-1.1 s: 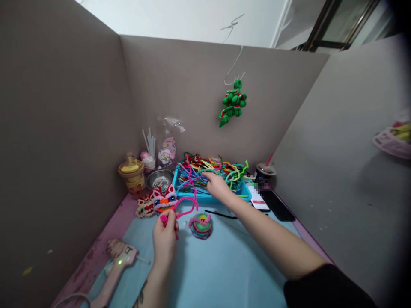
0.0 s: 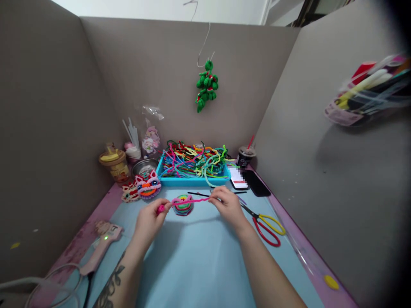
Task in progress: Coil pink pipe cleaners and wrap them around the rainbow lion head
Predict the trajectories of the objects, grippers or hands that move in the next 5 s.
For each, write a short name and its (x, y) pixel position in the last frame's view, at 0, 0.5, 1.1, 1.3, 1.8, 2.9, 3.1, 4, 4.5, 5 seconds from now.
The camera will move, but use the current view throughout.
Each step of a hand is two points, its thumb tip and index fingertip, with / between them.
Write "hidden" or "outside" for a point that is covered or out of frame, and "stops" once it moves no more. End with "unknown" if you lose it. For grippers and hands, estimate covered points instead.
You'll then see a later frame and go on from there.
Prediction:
pink pipe cleaner with coiled end: (185, 202) (193, 210) (197, 212) (197, 208) (197, 203) (206, 211) (206, 211) (238, 190) (191, 215) (193, 215)
left hand: (171, 205)/(170, 208) (185, 221)/(184, 227) (181, 223)/(182, 228) (177, 218)/(180, 220) (166, 213)/(173, 212) (179, 220)/(184, 224) (181, 222)/(182, 225) (184, 210)/(185, 207) (193, 217)/(192, 213) (194, 220)/(192, 216)
right hand: (210, 198)/(210, 202) (217, 188)/(215, 193) (233, 183)/(234, 187) (236, 182)/(237, 186) (237, 182)/(238, 186) (247, 183)/(251, 186) (245, 182)/(248, 186) (238, 192)/(237, 192) (196, 215)/(194, 217) (196, 215)/(192, 215)

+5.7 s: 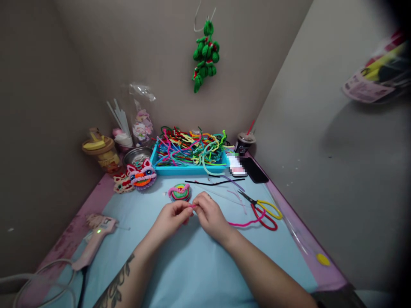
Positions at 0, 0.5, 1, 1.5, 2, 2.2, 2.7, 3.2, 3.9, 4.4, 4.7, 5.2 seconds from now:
pink pipe cleaner with coiled end: (193, 206) (191, 204) (191, 205) (191, 210) (186, 217) (185, 216) (190, 208) (195, 206) (192, 217) (191, 209) (188, 205) (191, 207)
left hand: (194, 209)/(193, 214) (191, 208)/(190, 212) (194, 207)/(193, 213) (195, 204)/(192, 214) (192, 207)/(187, 217) (192, 203)/(187, 216) (193, 209)/(192, 210) (189, 209)/(198, 209) (195, 206)/(189, 215) (193, 208)/(192, 206) (191, 207)/(191, 203) (190, 208)/(192, 206)
right hand: (196, 206)/(193, 211) (197, 201)/(193, 204) (194, 206)/(191, 203) (196, 206)/(192, 209) (197, 212)/(186, 212) (195, 212)/(184, 210) (198, 204)/(192, 206) (197, 205)/(197, 211) (198, 206)/(194, 210) (198, 205)/(193, 208) (197, 206)/(190, 205) (196, 206)/(193, 209)

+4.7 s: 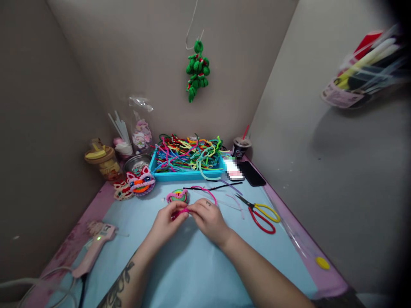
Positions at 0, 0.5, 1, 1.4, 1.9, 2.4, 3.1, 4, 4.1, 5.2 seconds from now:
pink pipe cleaner with coiled end: (185, 210) (188, 212) (192, 212) (195, 216) (196, 219) (194, 220) (191, 226) (188, 209) stops
left hand: (188, 213)/(188, 208) (187, 214)/(189, 212) (188, 214)/(191, 212) (191, 217)/(195, 216) (191, 220)/(197, 218) (192, 219)/(194, 219) (192, 217)/(189, 220) (185, 210)/(186, 209) (185, 211)/(186, 210) (186, 209)/(186, 218)
right hand: (193, 211)/(186, 210) (193, 212)/(190, 215) (194, 211)/(196, 214) (196, 218)/(199, 219) (197, 220)/(201, 221) unknown

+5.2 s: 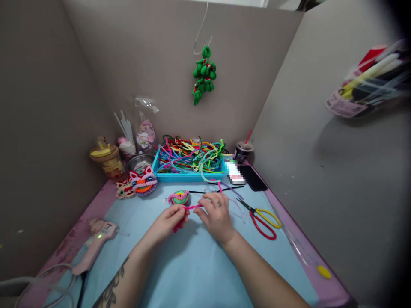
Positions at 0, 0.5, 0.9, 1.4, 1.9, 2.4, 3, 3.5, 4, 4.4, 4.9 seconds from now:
pink pipe cleaner with coiled end: (189, 208) (159, 199) (151, 195) (150, 195) (152, 194) (152, 196) (154, 197) (153, 201) (155, 205) (155, 205) (161, 195)
thin translucent white stick: hidden hidden (205, 188) (191, 204) (188, 202) (186, 204) (185, 205) (186, 205) (190, 204) stops
left hand: (188, 209)/(188, 219) (159, 200)/(158, 196) (151, 194)/(150, 193) (152, 192)/(150, 192) (153, 193)/(152, 194) (166, 197)/(154, 186) (169, 198)/(157, 183) (172, 201)/(161, 185) (169, 199)/(160, 190) (173, 202)/(165, 190) (167, 197)/(167, 194)
right hand: (198, 208)/(197, 206) (215, 203)/(214, 199) (215, 198)/(212, 199) (200, 208)/(198, 210) (200, 208)/(198, 209) (199, 209)/(196, 210) (198, 210)/(195, 212) (197, 209)/(196, 211) (202, 207)/(197, 207) stops

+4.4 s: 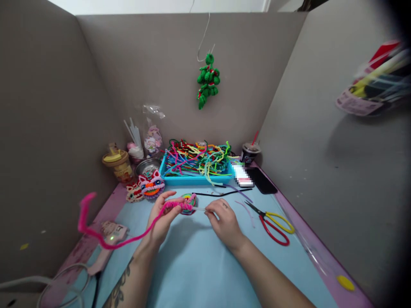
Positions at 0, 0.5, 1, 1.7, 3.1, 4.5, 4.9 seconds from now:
pink pipe cleaner with coiled end: (164, 208) (169, 198) (170, 199) (173, 203) (179, 205) (171, 202) (183, 201)
left hand: (181, 205)/(174, 193) (176, 200)/(175, 197) (177, 201)/(177, 199) (180, 203)/(180, 200) (183, 206)/(181, 199) (175, 201)/(172, 192) (180, 203)/(175, 192)

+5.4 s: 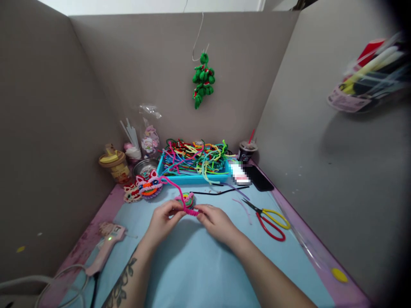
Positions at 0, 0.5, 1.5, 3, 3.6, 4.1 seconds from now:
pink pipe cleaner with coiled end: (186, 209) (189, 209) (187, 218) (199, 211) stops
thin translucent white stick: (192, 212) (193, 216) (186, 224) (192, 211) stops
left hand: (186, 212)/(184, 212) (191, 217)/(189, 219) (190, 220)/(184, 214) (193, 210)/(198, 207) (193, 214)/(198, 214) (195, 214)/(197, 214)
right hand: (198, 215)/(192, 209) (196, 217)/(193, 220) (193, 222)/(190, 223) (199, 215)/(198, 216) (199, 212)/(199, 213) (202, 210)/(199, 211)

